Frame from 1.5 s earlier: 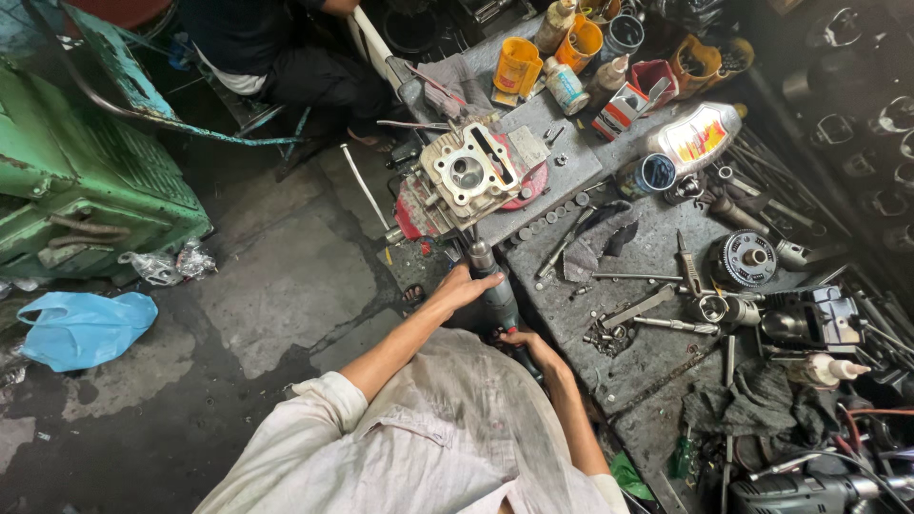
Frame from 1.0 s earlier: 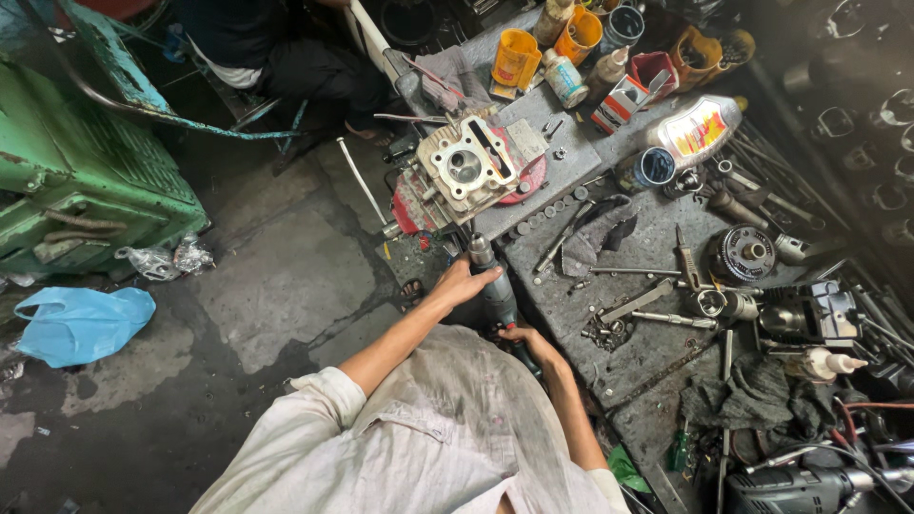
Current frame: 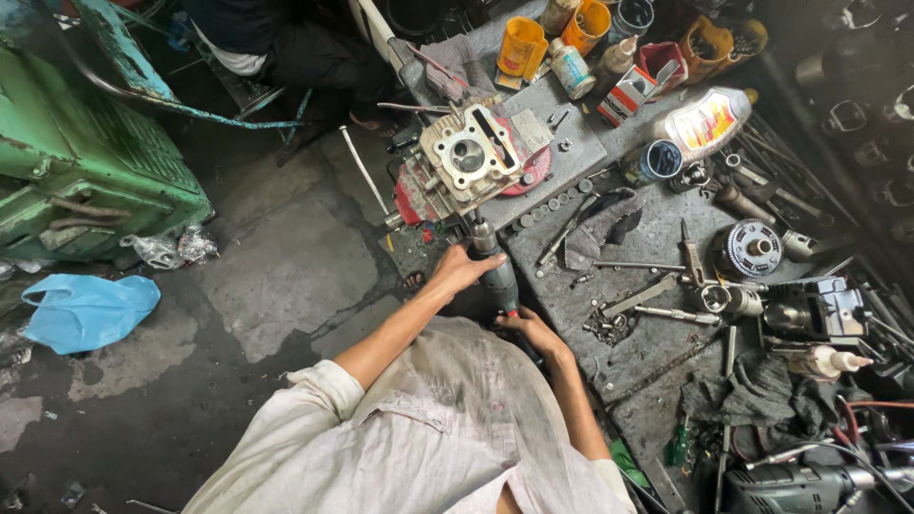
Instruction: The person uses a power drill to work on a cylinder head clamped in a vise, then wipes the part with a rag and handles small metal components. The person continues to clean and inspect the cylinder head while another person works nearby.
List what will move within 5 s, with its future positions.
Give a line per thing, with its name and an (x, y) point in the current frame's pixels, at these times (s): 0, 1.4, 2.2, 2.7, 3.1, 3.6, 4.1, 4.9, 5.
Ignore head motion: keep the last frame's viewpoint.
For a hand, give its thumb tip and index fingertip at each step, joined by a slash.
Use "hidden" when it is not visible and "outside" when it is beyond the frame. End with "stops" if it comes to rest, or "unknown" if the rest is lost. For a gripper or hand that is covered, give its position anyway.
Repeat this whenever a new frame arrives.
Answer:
left hand: (501, 260)/(487, 255) (507, 230)/(497, 233) (504, 225)/(498, 228) (501, 209)/(495, 217) (501, 205)/(494, 219) (498, 205)/(487, 212) (499, 205)/(490, 216) (493, 219)/(494, 221) (488, 238)/(480, 224)

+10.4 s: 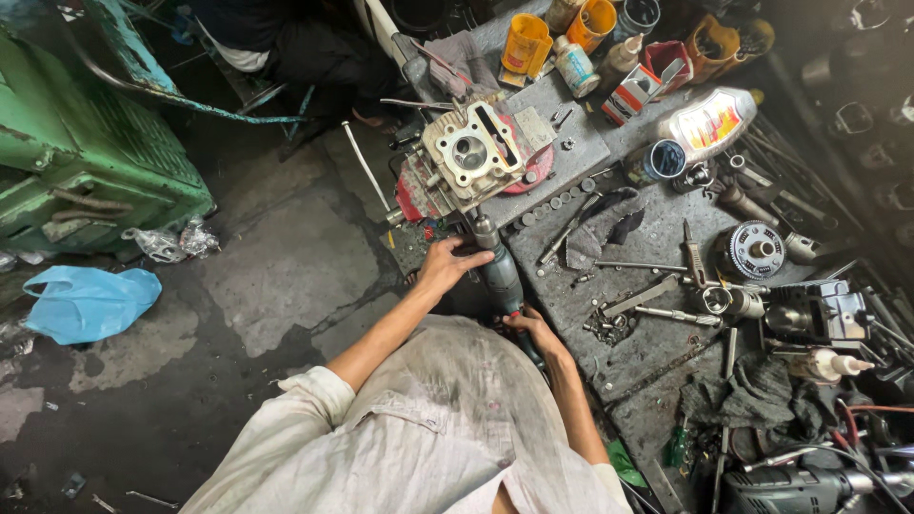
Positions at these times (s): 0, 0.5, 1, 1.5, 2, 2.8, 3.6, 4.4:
left hand: (488, 258)/(478, 246) (489, 257)/(479, 243) (490, 258)/(480, 244) (492, 260)/(479, 244) (492, 261)/(477, 246) (493, 260)/(479, 244) (494, 259)/(481, 242) (504, 268)/(483, 241)

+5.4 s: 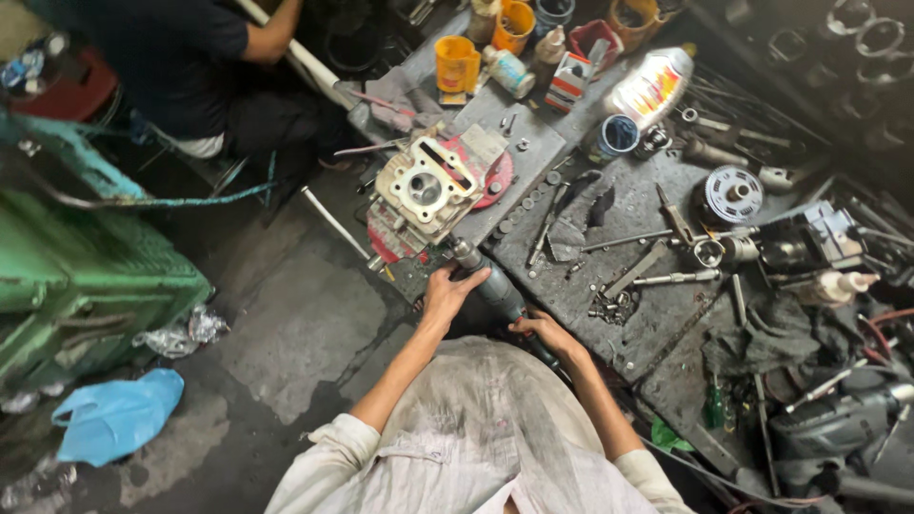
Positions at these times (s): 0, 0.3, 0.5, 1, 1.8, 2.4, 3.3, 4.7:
thin metal drill bit: (451, 238) (443, 241) (440, 241) (436, 243) (473, 251) (462, 230) (460, 217) (463, 226)
right hand: (508, 324)/(511, 321) (506, 326)/(505, 324) (498, 327)/(502, 325) (496, 331)/(502, 311) (533, 305)/(526, 321) (514, 303)/(527, 297) (514, 299)/(517, 297) (515, 305)/(524, 296)

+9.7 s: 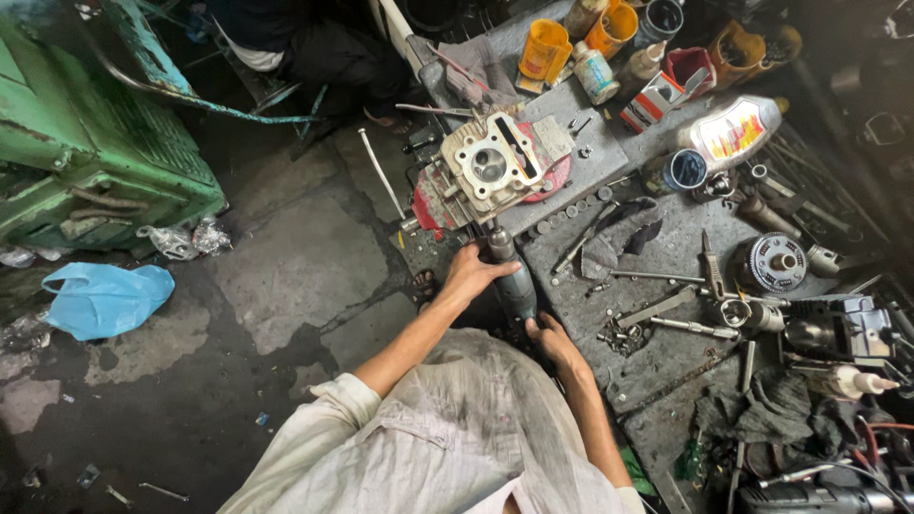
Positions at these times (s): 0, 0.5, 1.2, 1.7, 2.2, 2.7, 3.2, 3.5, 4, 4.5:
gray-green power drill with red trigger: (516, 288) (515, 288) (530, 309) (560, 311) (563, 303) (551, 296) (624, 290) (655, 264) (658, 263) (665, 265)
thin metal drill bit: (496, 224) (495, 223) (544, 250) (594, 244) (600, 232) (607, 217) (561, 222) (561, 222) (557, 203) (600, 155)
left hand: (517, 267)/(495, 244) (514, 268)/(497, 248) (548, 290)/(526, 261) (600, 297)/(597, 271) (623, 260)/(608, 260) (642, 193)/(620, 221) (483, 288)/(474, 302) (512, 273)/(513, 271) (555, 222)/(575, 210) (612, 202)/(611, 187)
right hand: (523, 317)/(534, 310) (523, 315)/(538, 309) (511, 348)/(525, 314) (528, 346)/(533, 327) (530, 347)/(531, 336) (528, 343)/(541, 331) (589, 331)/(585, 327) (632, 296)/(646, 297) (651, 299)/(663, 298) (644, 324)/(657, 316)

